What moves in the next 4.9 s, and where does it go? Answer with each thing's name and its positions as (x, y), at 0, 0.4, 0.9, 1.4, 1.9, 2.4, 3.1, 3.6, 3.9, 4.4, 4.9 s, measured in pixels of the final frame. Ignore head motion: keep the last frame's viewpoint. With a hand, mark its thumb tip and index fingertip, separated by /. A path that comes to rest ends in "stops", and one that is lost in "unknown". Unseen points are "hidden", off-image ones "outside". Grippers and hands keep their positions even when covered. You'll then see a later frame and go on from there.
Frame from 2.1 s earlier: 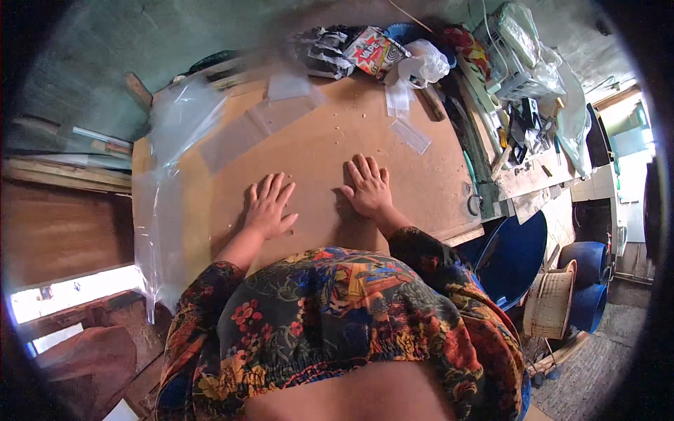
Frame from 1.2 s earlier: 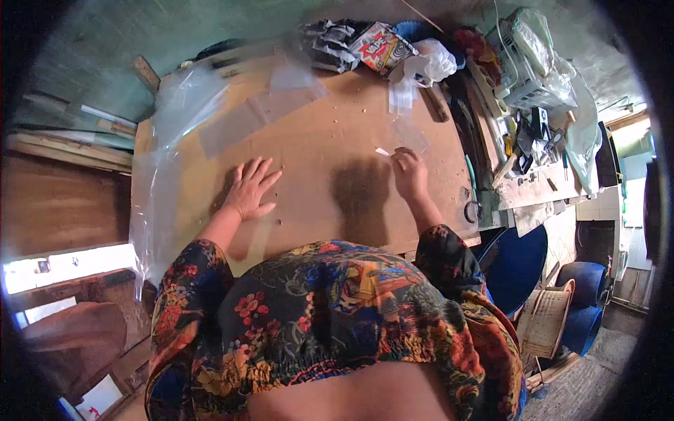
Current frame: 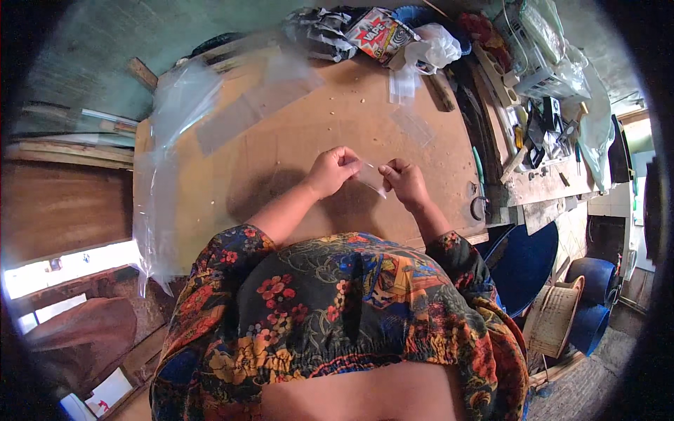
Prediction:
black curved mosquito coil piece: (473, 207) (473, 207) (473, 207) (473, 207) (473, 207) (474, 205) (465, 174) (373, 161) (372, 159) (391, 152) (431, 199)
small clear plastic strip: (370, 177) (355, 178) (358, 173) (360, 174) (359, 174) (361, 172) (361, 172) (361, 172) (361, 172) (361, 172) hidden
left hand: (359, 161)/(358, 164) (326, 155)/(327, 164) (326, 164)/(329, 145) (347, 173)/(350, 154) (351, 172)/(350, 154) (350, 173)/(350, 153) (351, 174)/(350, 153) (352, 175)/(351, 152) (351, 176)/(352, 153) (352, 175)/(352, 152) (334, 178)/(334, 154)
right hand: (381, 165)/(382, 174) (376, 169)/(378, 173) (380, 165)/(384, 147) (374, 196)/(378, 172) (375, 194)/(379, 172) (467, 206)/(482, 202) (467, 181)/(468, 181) (380, 166)/(379, 157) (378, 165)/(377, 157) (399, 157)/(398, 151) (441, 201)/(438, 194)

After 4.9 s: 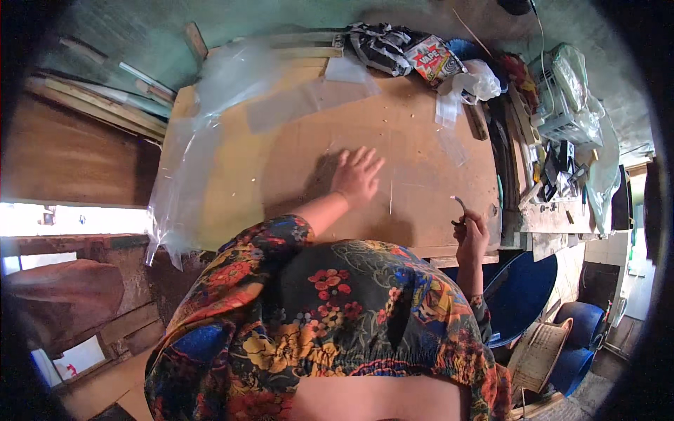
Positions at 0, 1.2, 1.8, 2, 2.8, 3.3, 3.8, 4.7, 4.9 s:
black curved mosquito coil piece: (463, 210) (388, 199) (348, 176) (324, 168) (289, 165) (274, 162) (272, 162) (492, 247) (495, 232)
left hand: (375, 181)/(378, 159) (272, 192)/(273, 178) (271, 189)/(273, 163) (261, 179)/(265, 164) (264, 170)/(269, 151) (265, 170)/(267, 151) (265, 171)/(267, 151) (279, 192)/(283, 168) (301, 207)/(310, 190)
right hand: (468, 216)/(466, 210) (396, 199)/(400, 194) (357, 183)/(362, 176) (335, 176)/(341, 169) (300, 172)/(305, 163) (286, 168)/(288, 159) (282, 166)/(284, 159) (489, 239)/(496, 238) (490, 231)/(497, 230)

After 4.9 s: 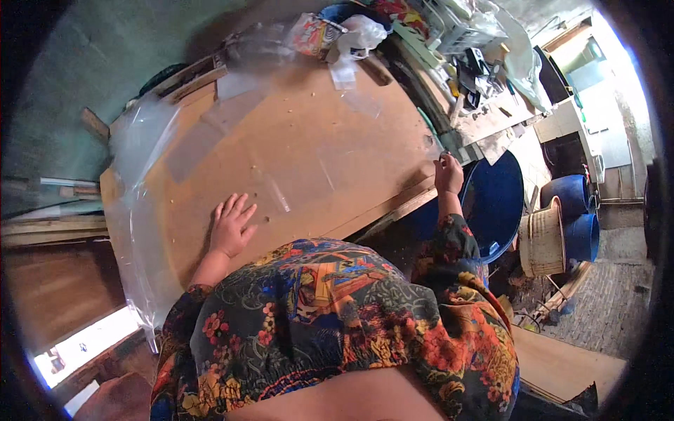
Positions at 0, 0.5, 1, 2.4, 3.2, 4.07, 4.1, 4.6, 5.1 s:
long clear plastic sheet: (282, 193) (287, 180) (242, 218) hidden hidden hidden hidden hidden hidden
long clear plastic sheet: (213, 131) (213, 131) (213, 131) (209, 146) (260, 121) (313, 102) (311, 100) (261, 94) (298, 148)
left hand: (253, 228)/(253, 208) (245, 195)/(241, 192) (189, 280)/(185, 273) (180, 272)/(179, 263) (152, 174)/(164, 175) (284, 146)/(282, 149) (281, 144)/(277, 149) (285, 145)/(267, 154) (238, 153)/(242, 160)
right hand: (436, 161)/(443, 157) (361, 164)/(370, 139) (251, 190)/(255, 188) (187, 177)/(194, 175) (396, 55)/(401, 60) (350, 50)/(353, 44) (348, 56)/(356, 48) (271, 137)/(283, 127) (321, 122)/(321, 121)

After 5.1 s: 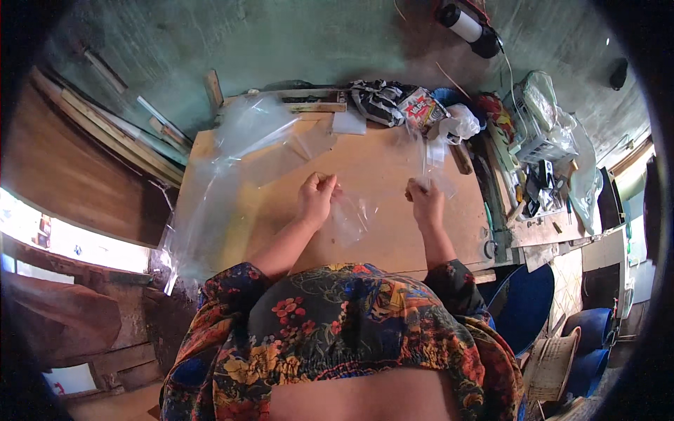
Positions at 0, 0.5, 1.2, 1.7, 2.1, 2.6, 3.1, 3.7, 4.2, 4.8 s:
long clear plastic sheet: (384, 195) (390, 207) (380, 229) (388, 221) (359, 221) (373, 235) (364, 232) (346, 234) (358, 231) (370, 216)
left hand: (339, 176)/(338, 184) (353, 200)/(350, 196) (347, 216)/(347, 210) (341, 192)/(344, 201) (330, 193)/(322, 186) (348, 251)/(345, 230) (311, 250)/(332, 209) (290, 217)/(294, 209) (342, 235)/(335, 214) (351, 235)/(345, 214)
right hand: (408, 183)/(408, 182) (424, 180)/(425, 177) (418, 192)/(421, 198) (428, 192)/(427, 192) (403, 217)/(410, 212) (400, 225)/(414, 207) (414, 208)/(416, 216) (386, 230)/(385, 223) (405, 192)/(404, 196) (372, 227)/(379, 205)

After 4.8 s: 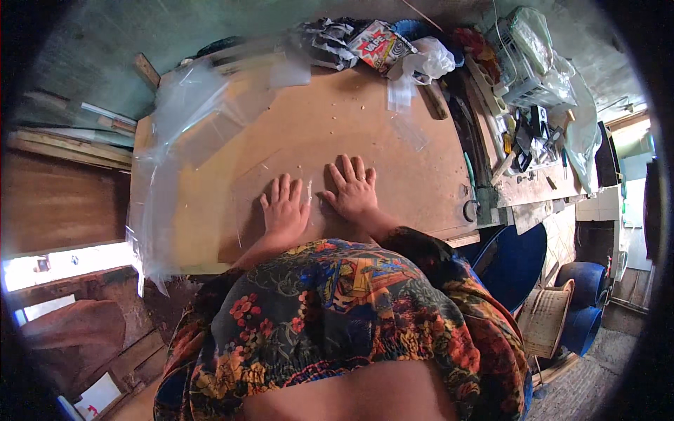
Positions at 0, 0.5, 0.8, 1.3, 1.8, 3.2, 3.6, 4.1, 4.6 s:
small clear plastic strip: (410, 133) (410, 133) (410, 133) (380, 166) (368, 177) stops
left hand: (305, 202)/(296, 179) (270, 185)/(254, 158) (259, 167)/(248, 143) (359, 170)/(359, 144) (355, 182)/(359, 159) (356, 175)/(355, 151) stops
right hand: (327, 191)/(334, 165) (386, 154)/(396, 135) (410, 144)/(410, 134) (393, 169)/(389, 163) (375, 197)/(377, 176) (378, 186)/(380, 163) (386, 184)/(390, 163) (463, 205)/(472, 206) (473, 205)/(474, 209)

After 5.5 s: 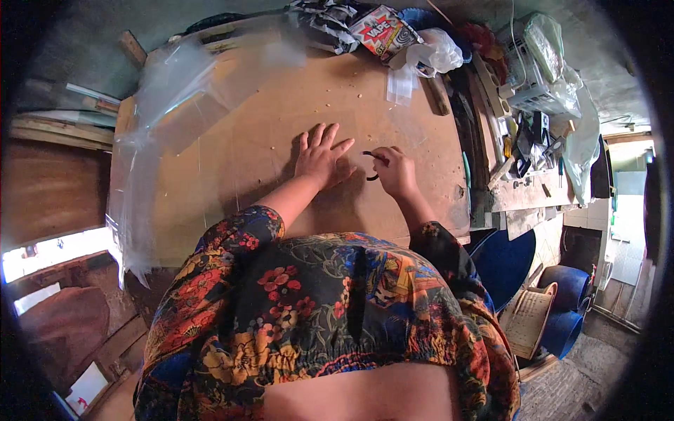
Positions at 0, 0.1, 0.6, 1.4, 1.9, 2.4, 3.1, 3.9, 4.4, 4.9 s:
black curved mosquito coil piece: (381, 162) (378, 160) (373, 158) (459, 186) (451, 188) (451, 187) (454, 187) (341, 182) (266, 169) (217, 180)
small clear plastic strip: (410, 128) (410, 128) (410, 128) (410, 128) (407, 129) (409, 127) (222, 174) (201, 188) stops
right hand: (377, 159)/(377, 155) (374, 156)/(374, 152) (372, 153)/(370, 151) (461, 183)/(459, 182) (451, 188)/(450, 188) (452, 187)/(451, 187) (459, 181)/(458, 180) (361, 167)/(359, 164) (282, 164)/(284, 160) (226, 176)/(230, 172)

